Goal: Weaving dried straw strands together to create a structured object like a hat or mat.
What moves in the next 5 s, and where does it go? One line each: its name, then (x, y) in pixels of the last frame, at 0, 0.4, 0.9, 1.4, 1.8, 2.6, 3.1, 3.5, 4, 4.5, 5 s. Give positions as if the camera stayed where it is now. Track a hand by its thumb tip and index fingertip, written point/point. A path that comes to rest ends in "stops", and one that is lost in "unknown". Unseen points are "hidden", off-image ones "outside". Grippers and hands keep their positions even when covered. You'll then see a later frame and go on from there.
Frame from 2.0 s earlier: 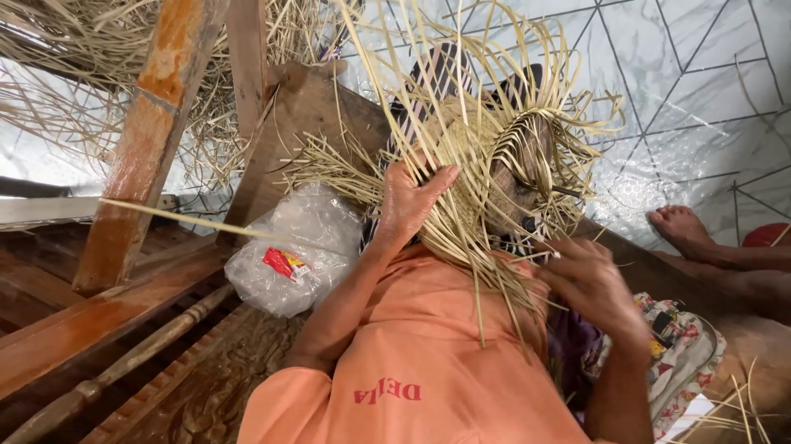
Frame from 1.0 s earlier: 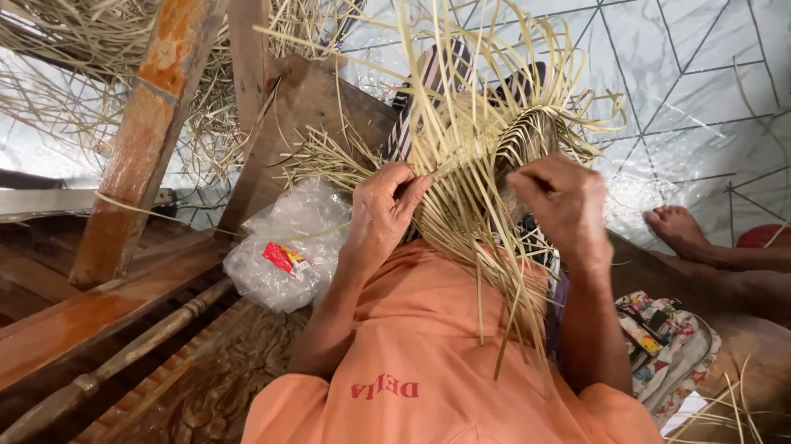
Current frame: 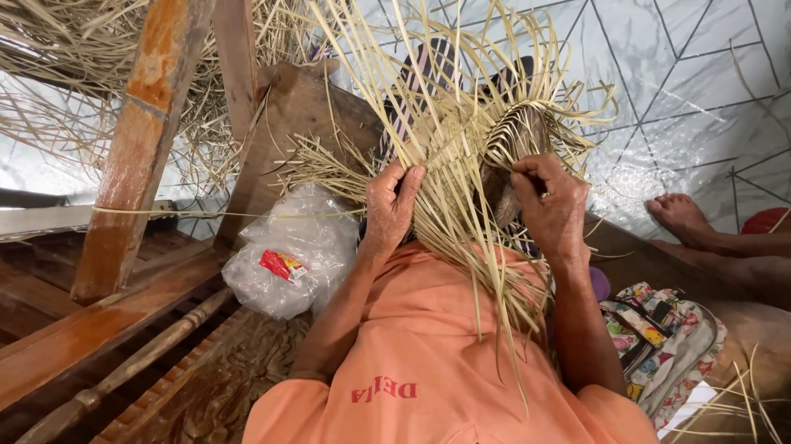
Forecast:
partly woven straw hat: (467, 158) (469, 159) (470, 159) (471, 159) (470, 159) (473, 162) (471, 159) (471, 159) (472, 159) (472, 160) (494, 165)
left hand: (416, 165)/(420, 190) (416, 168)/(423, 183) (413, 175)/(419, 169) (413, 178)/(418, 172) (412, 179)/(416, 168) (416, 178)/(422, 163) (415, 180)/(421, 172) (413, 179)/(419, 165) (416, 180)/(421, 165) (429, 175)/(430, 179) (435, 183)/(417, 203)
right hand: (518, 175)/(516, 169) (489, 161)/(493, 165) (493, 175)/(494, 179) (499, 173)/(497, 182) (495, 178)/(501, 153) (436, 205)/(445, 167) (484, 188)/(508, 134) (476, 170)/(483, 148) (490, 159)/(496, 156) (490, 132)/(488, 119) (610, 61)/(604, 72)

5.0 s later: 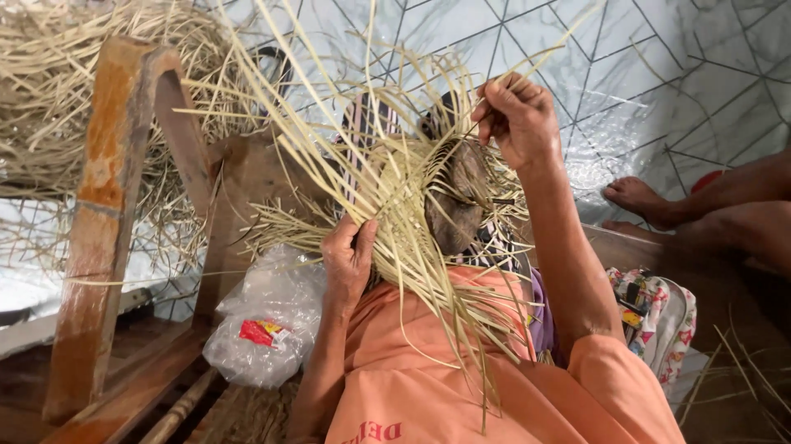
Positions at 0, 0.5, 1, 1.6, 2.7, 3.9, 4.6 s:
partly woven straw hat: (423, 194) (432, 194) (424, 192) (406, 202) (401, 203) (391, 200) (392, 199)
left hand: (374, 223)/(362, 244) (380, 222)/(375, 238) (374, 224)/(371, 233) (372, 229)/(373, 226) (369, 221)/(357, 250) (357, 222)/(364, 246) (359, 233)/(365, 244)
right hand: (492, 86)/(490, 96) (583, 19)/(577, 31) (580, 32)/(572, 33) (460, 170)/(451, 172) (421, 234)/(435, 239) (364, 231)/(365, 230) (385, 226)/(357, 236)

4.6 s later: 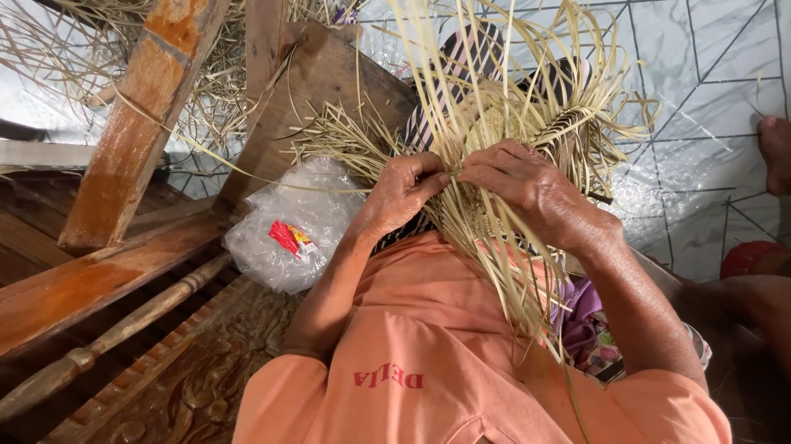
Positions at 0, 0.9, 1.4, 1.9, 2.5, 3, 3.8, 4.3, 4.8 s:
left hand: (447, 174)/(448, 188) (447, 180)/(452, 194) (451, 174)/(453, 188) (454, 177)/(455, 191) (453, 177)/(447, 195) (457, 177)/(452, 188) (462, 165)/(460, 177) (468, 164)/(475, 169) (468, 166)/(462, 175)
right hand: (490, 177)/(456, 176) (459, 162)/(434, 168) (457, 179)/(456, 179) (459, 175)/(467, 182) (461, 173)/(474, 165) (470, 147)/(469, 160) (477, 161)/(482, 173) (467, 154)/(473, 155) (482, 151)/(491, 164)

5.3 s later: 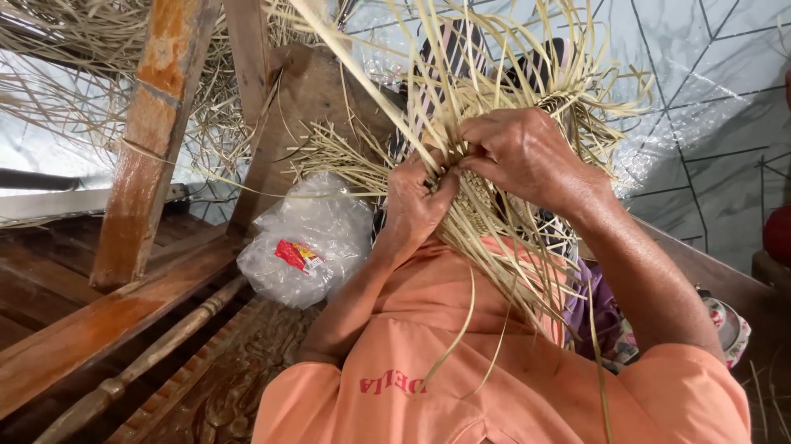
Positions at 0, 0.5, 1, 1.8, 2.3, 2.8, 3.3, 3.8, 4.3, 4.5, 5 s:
partly woven straw hat: (487, 148) (489, 147) (489, 147) (501, 153) (503, 156) (502, 157) (500, 158) (497, 157) stops
right hand: (460, 156)/(470, 158) (466, 162)/(475, 161) (472, 171)/(479, 175) (532, 177)/(534, 150) (503, 169)/(499, 162) (497, 162)/(486, 162) (520, 164)/(457, 164) (480, 157)/(473, 160) (463, 158)/(476, 155) (473, 171)/(465, 171) (479, 138)/(456, 135)

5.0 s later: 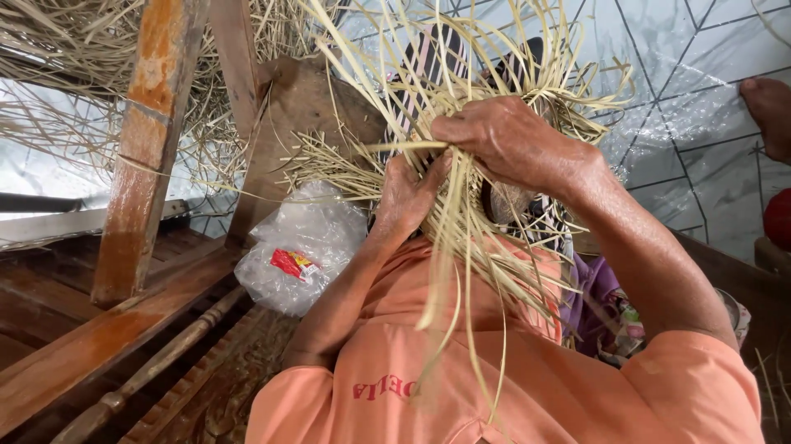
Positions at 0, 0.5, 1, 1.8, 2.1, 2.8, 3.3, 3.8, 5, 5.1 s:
partly woven straw hat: (473, 150) (476, 149) (478, 151) (479, 148) (481, 150) (490, 149) (487, 150) (485, 148) (492, 142) (493, 142)
left hand: (452, 160)/(452, 156) (453, 160)/(452, 149) (456, 151)/(458, 157) (466, 154)/(458, 151) (458, 151)/(456, 142) (486, 147)/(470, 155) (473, 144)/(464, 151) (460, 153)/(458, 159) (464, 154)/(469, 154) (463, 158)/(470, 150)
right hand: (458, 133)/(436, 131) (449, 149)/(457, 132) (478, 154)/(461, 163) (460, 145)/(466, 127) (469, 153)/(469, 146) (473, 133)/(477, 135) (481, 160)/(486, 166) (474, 126)/(486, 137) (493, 102)/(506, 126) (479, 93)/(481, 100)

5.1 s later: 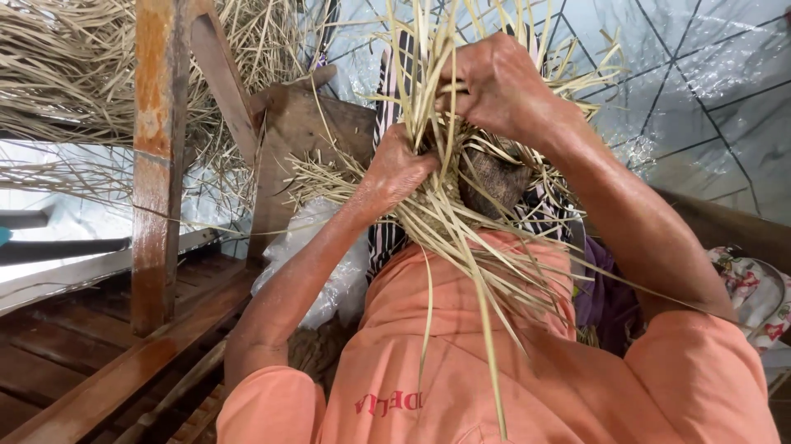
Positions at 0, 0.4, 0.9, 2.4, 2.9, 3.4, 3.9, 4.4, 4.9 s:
partly woven straw hat: (462, 141) (462, 142) (463, 145) (469, 147) (462, 155) (454, 154) (447, 159) stops
left hand: (436, 160)/(443, 151) (450, 144)/(448, 141) (449, 150)/(445, 154) (457, 149)/(443, 146) (423, 163)/(415, 174) (426, 179)/(410, 194) (407, 172)/(408, 196) (404, 194)/(407, 198) (389, 208)/(388, 211)
right hand: (438, 95)/(441, 101) (456, 135)/(459, 131) (463, 130)/(480, 154) (548, 243)/(535, 281) (441, 207)/(420, 224) (438, 235)/(431, 210) (417, 236)/(417, 149) (428, 234)/(429, 164) (430, 218)/(429, 159)

